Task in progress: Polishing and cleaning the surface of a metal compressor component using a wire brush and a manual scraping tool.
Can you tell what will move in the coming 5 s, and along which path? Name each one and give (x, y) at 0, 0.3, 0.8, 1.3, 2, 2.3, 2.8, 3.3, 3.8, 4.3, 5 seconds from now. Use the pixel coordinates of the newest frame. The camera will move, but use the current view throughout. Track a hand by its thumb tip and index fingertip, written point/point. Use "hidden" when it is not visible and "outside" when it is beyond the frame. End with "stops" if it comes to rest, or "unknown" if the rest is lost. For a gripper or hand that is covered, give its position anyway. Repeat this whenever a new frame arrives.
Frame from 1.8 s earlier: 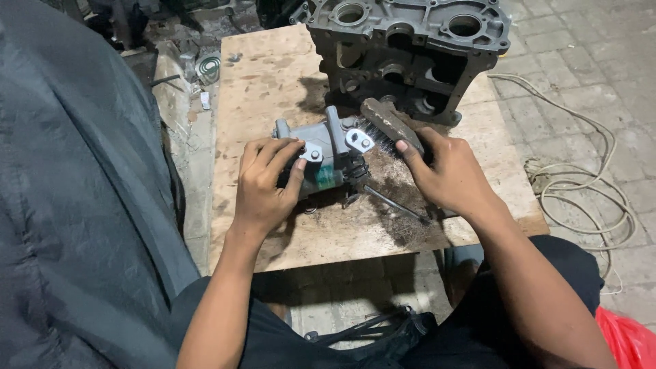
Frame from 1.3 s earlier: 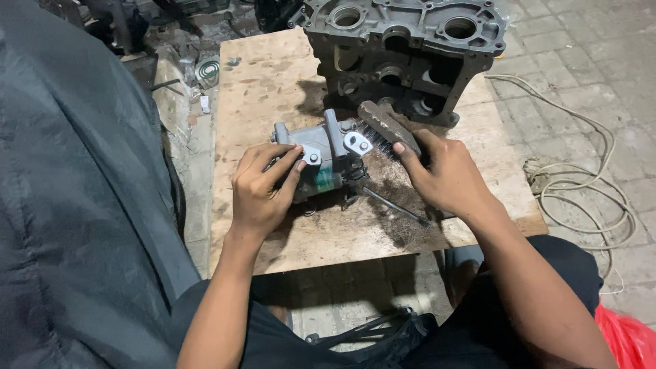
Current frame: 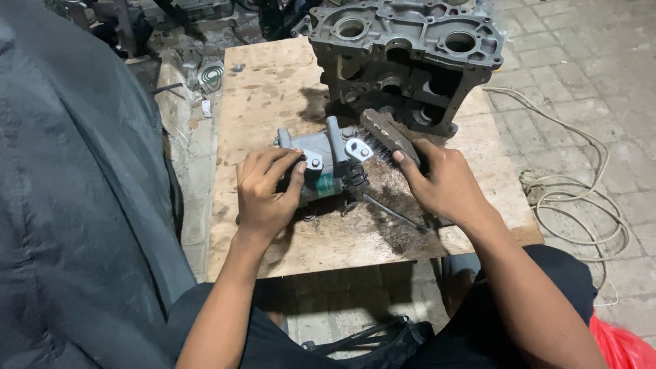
grey metal compressor: (323, 166) (322, 167) (319, 168) (319, 166) (319, 164) (320, 165) (321, 167) (323, 174) (351, 188) (349, 190) (361, 190)
wooden-handled wire brush: (398, 142) (397, 142) (395, 143) (391, 147) (390, 148) (392, 149) (395, 148) (409, 139) (411, 129) (404, 141) (398, 160)
left hand: (304, 160)/(304, 153) (304, 154)/(305, 154) (306, 157)/(305, 159) (307, 160)/(282, 129) (305, 180)/(272, 135) (304, 182)/(276, 137) (310, 183)/(280, 137) (303, 199)/(286, 143) (329, 211)/(338, 153) (327, 215)/(336, 159) (380, 224)/(336, 149)
right hand: (399, 159)/(407, 155) (398, 158)/(407, 154) (396, 161)/(407, 151) (393, 169)/(405, 153) (397, 167)/(406, 151) (397, 168)/(407, 151) (401, 169)/(408, 147) (416, 158)/(420, 135) (418, 149)/(416, 130) (407, 157)/(409, 137) (398, 163)/(403, 150)

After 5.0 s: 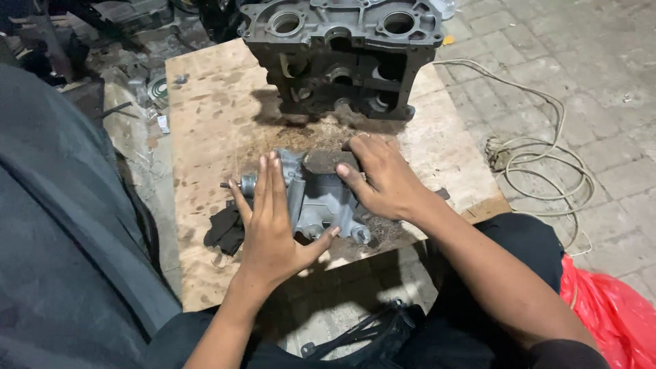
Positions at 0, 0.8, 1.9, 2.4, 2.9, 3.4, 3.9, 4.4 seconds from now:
wooden-handled wire brush: (344, 164) (344, 163) (348, 196) (346, 201) (335, 230) (365, 188) (354, 203) (339, 224)
left hand: (338, 232)/(277, 164) (317, 233)/(301, 158) (307, 252)/(311, 164) (275, 227)/(313, 165) (272, 218)/(313, 166) (281, 218)/(314, 164) (281, 216)/(315, 167) (278, 217)/(318, 161)
right hand: (343, 168)/(349, 152) (349, 149)/(356, 159) (342, 182)/(353, 181) (340, 190)/(350, 184) (330, 207)/(342, 204) (354, 177)/(361, 172) (343, 195)/(355, 194) (333, 205)/(351, 199)

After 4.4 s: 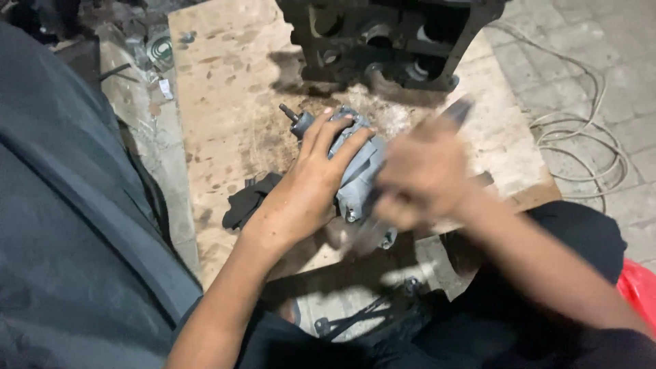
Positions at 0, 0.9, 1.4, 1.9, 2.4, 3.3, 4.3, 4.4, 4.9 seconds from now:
grey metal compressor: (351, 166) (365, 166) (355, 157) (364, 168) (354, 155) (367, 159) (360, 156) (357, 152) (365, 165)
wooden-handled wire brush: (390, 205) (433, 150) (385, 207) (427, 154) (388, 205) (419, 161) (413, 162) (388, 206) (429, 144)
left hand: (313, 194)/(365, 131) (319, 188)/(366, 116) (320, 188)/(366, 113) (321, 189)/(365, 115) (323, 188)/(366, 112) (335, 190)/(369, 109) (325, 189)/(363, 108) stops
right hand: (383, 183)/(404, 177) (412, 144)/(429, 142) (376, 189)/(389, 185) (410, 138)/(433, 142) (376, 189)/(392, 184) (415, 146)/(432, 149) (404, 150)/(421, 154) (376, 191)/(392, 188) (416, 133)/(433, 136)

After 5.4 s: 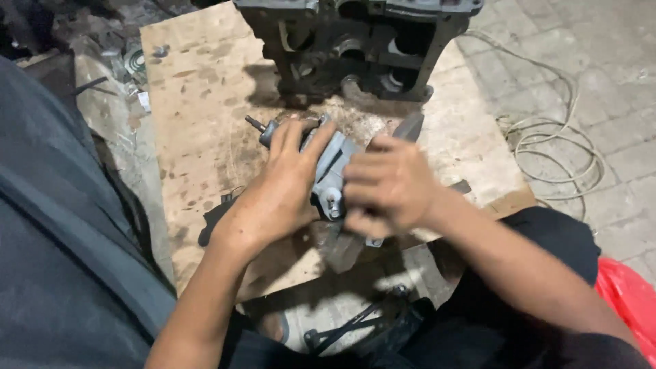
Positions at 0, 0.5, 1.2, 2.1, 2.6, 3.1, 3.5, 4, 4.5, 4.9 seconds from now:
grey metal compressor: (326, 169) (338, 173) (336, 172) (342, 174) (339, 175) (335, 172) (333, 165) (327, 163) (338, 159) (330, 158)
wooden-handled wire brush: (363, 212) (400, 155) (437, 88) (440, 139) (417, 137) (420, 159) (388, 176) (361, 204) (406, 129) (368, 190)
left hand: (303, 202)/(329, 117) (300, 198)/(331, 118) (299, 200)/(326, 120) (308, 214)/(340, 127) (311, 220)/(335, 130) (310, 219)/(333, 123) (294, 212)/(334, 120) (293, 205)/(325, 111) stops
right hand: (352, 195)/(369, 192) (390, 144)/(401, 142) (439, 67)/(447, 63) (454, 166)/(451, 138) (416, 165)/(417, 115) (425, 115)/(438, 121) (376, 163)/(395, 170) (363, 165)/(376, 172) (404, 120)/(414, 119) (365, 159)/(384, 161)

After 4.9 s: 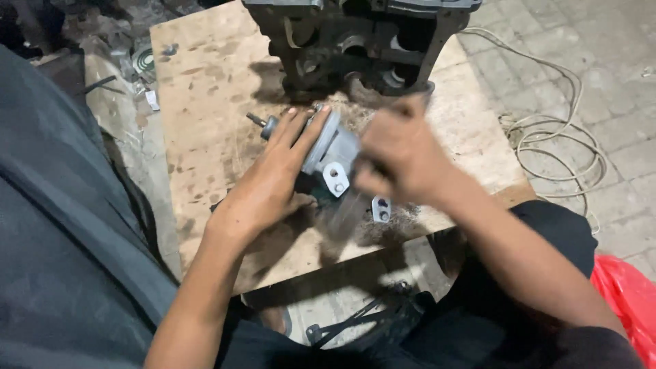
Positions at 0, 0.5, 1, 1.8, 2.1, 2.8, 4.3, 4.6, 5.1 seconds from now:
grey metal compressor: (329, 159) (338, 155) (330, 158) (330, 158) (338, 165) (339, 167) (336, 153) (335, 147) (338, 145)
wooden-handled wire brush: (365, 190) (381, 162) (368, 193) (363, 195) (408, 120) (427, 107) (395, 169) (386, 137) (395, 158)
left hand: (294, 202)/(326, 111) (307, 208)/(327, 110) (305, 203)/(326, 112) (299, 202)/(317, 111) (315, 208)/(316, 114) (320, 212)/(320, 121) (353, 190)/(300, 125) (355, 185)/(302, 124) (356, 182)/(304, 118)
right hand: (362, 159)/(380, 161) (373, 137)/(383, 77) (366, 161)/(353, 124) (361, 157)/(362, 129) (424, 79)/(418, 49) (440, 127)/(428, 113) (396, 209)/(401, 166) (391, 186)/(395, 143) (395, 195)/(399, 154)

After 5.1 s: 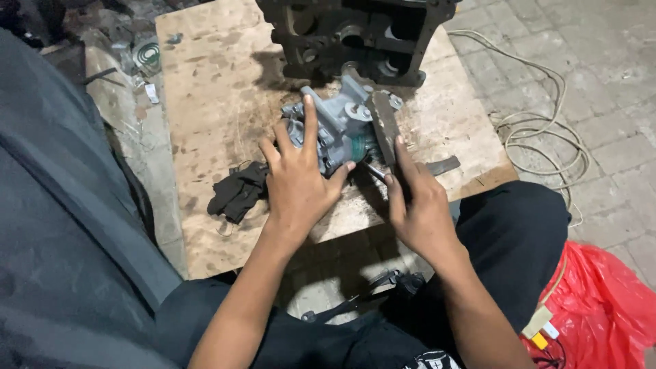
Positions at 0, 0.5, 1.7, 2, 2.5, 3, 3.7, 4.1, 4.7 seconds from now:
grey metal compressor: (336, 127) (332, 121) (332, 126) (328, 129) (337, 131) (330, 128) (330, 135) (325, 134) (321, 134)
wooden-handled wire brush: (388, 137) (382, 113) (393, 142) (382, 96) (387, 175) (362, 96) (372, 143) (381, 96) (358, 118)
left hand: (351, 163)/(306, 99) (349, 160)/(308, 98) (345, 165)/(309, 96) (343, 167)/(307, 96) (340, 168)/(303, 96) (335, 165)/(297, 94) (334, 172)/(294, 99) (331, 169)/(289, 99) (331, 170)/(288, 98)
right hand: (388, 172)/(393, 134) (386, 160)/(392, 124) (395, 180)/(403, 140) (382, 134)/(389, 90) (399, 206)/(396, 169) (370, 149)/(375, 108) (370, 182)/(379, 144) (378, 148)/(393, 106) (361, 160)/(369, 120)

